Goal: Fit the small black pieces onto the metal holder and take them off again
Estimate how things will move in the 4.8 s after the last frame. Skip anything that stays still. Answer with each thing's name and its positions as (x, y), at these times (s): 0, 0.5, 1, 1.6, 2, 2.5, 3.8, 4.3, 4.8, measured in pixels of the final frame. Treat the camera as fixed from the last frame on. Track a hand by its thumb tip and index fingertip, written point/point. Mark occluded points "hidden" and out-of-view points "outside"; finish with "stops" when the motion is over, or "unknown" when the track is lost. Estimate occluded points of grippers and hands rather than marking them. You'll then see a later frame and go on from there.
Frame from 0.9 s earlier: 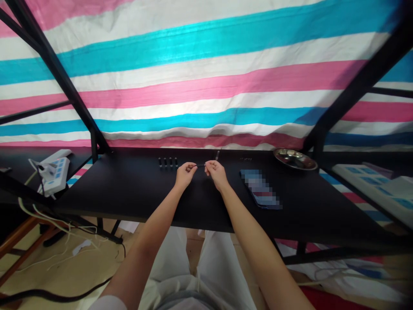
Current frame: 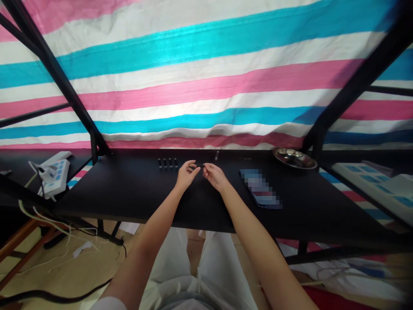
small black piece with silver tip: (199, 166) (194, 166) (181, 162) stops
small black piece with silver tip: (217, 155) (217, 155) (217, 155) (217, 155) (217, 155) (217, 155) (217, 154) (213, 154) (207, 161)
left hand: (200, 168)/(196, 162) (199, 169)/(196, 170) (183, 165)/(180, 164) (183, 166)/(180, 167) (186, 168)/(183, 171) (185, 167)/(184, 170) (168, 161)/(165, 156) (163, 163)/(162, 158) (176, 161)/(177, 155)
right hand: (204, 164)/(205, 166) (199, 168)/(200, 170) (201, 167)/(200, 167) (202, 165)/(201, 167) (207, 162)/(208, 164) (206, 163)/(207, 164) (210, 159)/(215, 157) (209, 159)/(211, 161) (200, 165)/(207, 170)

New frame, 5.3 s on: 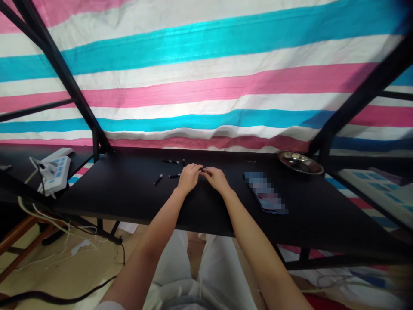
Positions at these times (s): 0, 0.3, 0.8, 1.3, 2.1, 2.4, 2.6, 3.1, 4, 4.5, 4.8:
small black piece with silver tip: (203, 171) (201, 167) (204, 168) (199, 165) (190, 163) stops
left hand: (199, 171)/(203, 168) (195, 167)/(198, 165) (201, 170)/(203, 168) (180, 160)/(182, 158) (199, 169)/(200, 172) (206, 179)/(204, 183) (206, 180)/(205, 183) (206, 182)/(205, 183) (206, 182)/(206, 183) (195, 167)/(190, 155) (195, 166)/(192, 156)
right hand: (201, 173)/(202, 175) (203, 171)/(201, 171) (206, 171)/(203, 167) (195, 169)/(199, 173) (199, 172)/(199, 166) (208, 178)/(205, 171) stops

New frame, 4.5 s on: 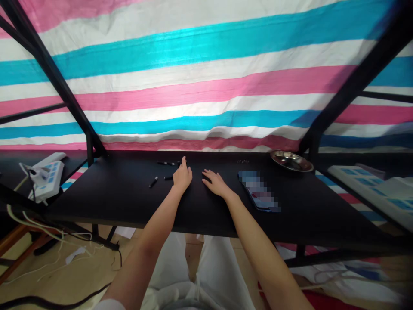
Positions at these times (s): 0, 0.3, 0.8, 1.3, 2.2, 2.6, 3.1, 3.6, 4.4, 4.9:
small black piece with silver tip: (179, 164) (179, 164) (179, 164) (179, 164) (179, 164) (179, 164) (179, 164) (179, 162) (186, 169) (195, 172)
small black piece with silver tip: (186, 164) (186, 163) (198, 174) (204, 168) (215, 156) (212, 154) (214, 156) stops
left hand: (190, 168)/(185, 156) (190, 167)/(187, 157) (196, 173)/(199, 172) (197, 172)/(199, 172) (198, 174)/(200, 176) (201, 176)/(201, 180) (201, 176)/(201, 181) (189, 170)/(185, 158) (184, 161)/(184, 164) (196, 167)/(194, 169)
right hand: (203, 180)/(200, 173) (203, 180)/(200, 173) (202, 179)/(199, 172) (205, 172)/(203, 171) (211, 159)/(211, 161) (210, 157)/(210, 157) (214, 159)/(212, 159) (214, 162)/(214, 164) (199, 172)/(197, 171) (201, 166)/(199, 166)

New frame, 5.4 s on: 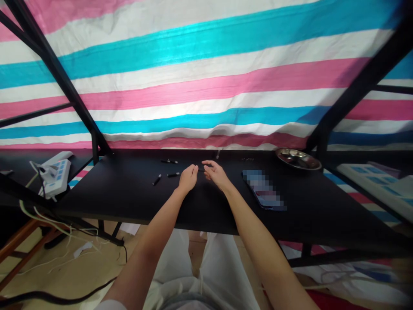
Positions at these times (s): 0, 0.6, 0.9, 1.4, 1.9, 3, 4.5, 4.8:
small black piece with silver tip: (201, 170) (198, 168) (197, 168) (202, 167) (203, 167) (198, 165) (215, 156) (216, 157)
left hand: (197, 167)/(195, 175) (195, 162)/(192, 172) (194, 162)/(192, 172) (200, 170)/(201, 166) (195, 165)/(196, 173) (197, 167)/(199, 169) (203, 172)/(202, 179) (202, 172)/(201, 179)
right hand: (204, 166)/(202, 164) (203, 167)/(200, 164) (202, 169)/(197, 166) (210, 162)/(208, 164) (212, 161)/(210, 162) (200, 171)/(197, 170) (213, 159)/(213, 159) (213, 159)/(214, 159)

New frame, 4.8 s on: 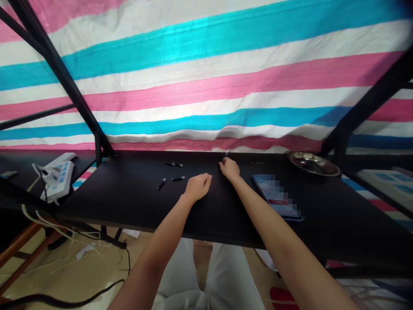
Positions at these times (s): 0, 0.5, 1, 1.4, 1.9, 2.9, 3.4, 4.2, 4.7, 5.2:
small black piece with silver tip: (178, 179) (178, 179) (178, 179) (192, 176) (211, 171) (212, 175) (210, 172) (209, 172) (226, 165) (224, 161)
left hand: (211, 177)/(209, 184) (211, 177)/(209, 185) (190, 172)/(193, 168) (185, 179)/(186, 177) (211, 178)/(211, 171) (206, 169)/(204, 181) (204, 168)/(203, 176) (207, 173)/(205, 172) (201, 174)/(203, 175) (203, 175)/(205, 176)
right hand: (220, 163)/(221, 162) (224, 163)/(224, 163) (224, 166)/(228, 162) (220, 169)/(216, 167) (214, 169)/(210, 169) (219, 168)/(214, 167) (218, 171)/(212, 168) (212, 174)/(209, 173) (220, 169)/(220, 169) (221, 165)/(221, 165)

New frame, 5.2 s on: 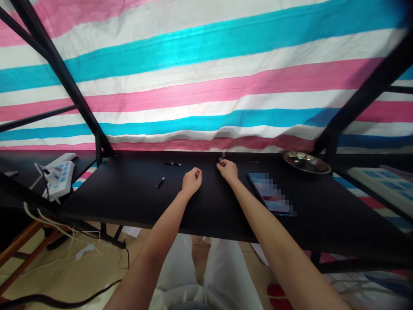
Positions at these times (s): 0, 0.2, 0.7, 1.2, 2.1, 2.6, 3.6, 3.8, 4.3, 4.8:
small black piece with silver tip: (160, 183) (160, 183) (160, 183) (160, 183) (189, 170) (203, 170) (203, 171) (203, 172) (202, 171) (206, 166)
left hand: (200, 174)/(202, 175) (201, 174)/(202, 175) (200, 174)/(202, 175) (192, 170)/(192, 166) (187, 174)/(186, 173) (204, 172)/(203, 169) (199, 167)/(199, 178) (198, 166)/(198, 178) (200, 169)/(194, 176) (198, 167)/(197, 172)
right hand: (218, 164)/(218, 165) (218, 164)/(218, 164) (222, 165)/(222, 166) (221, 167)/(220, 168) (213, 169)/(210, 167) (212, 167)/(209, 169) (211, 167)/(207, 170) (210, 168)/(207, 170) (210, 170)/(205, 171) (220, 165)/(214, 164)

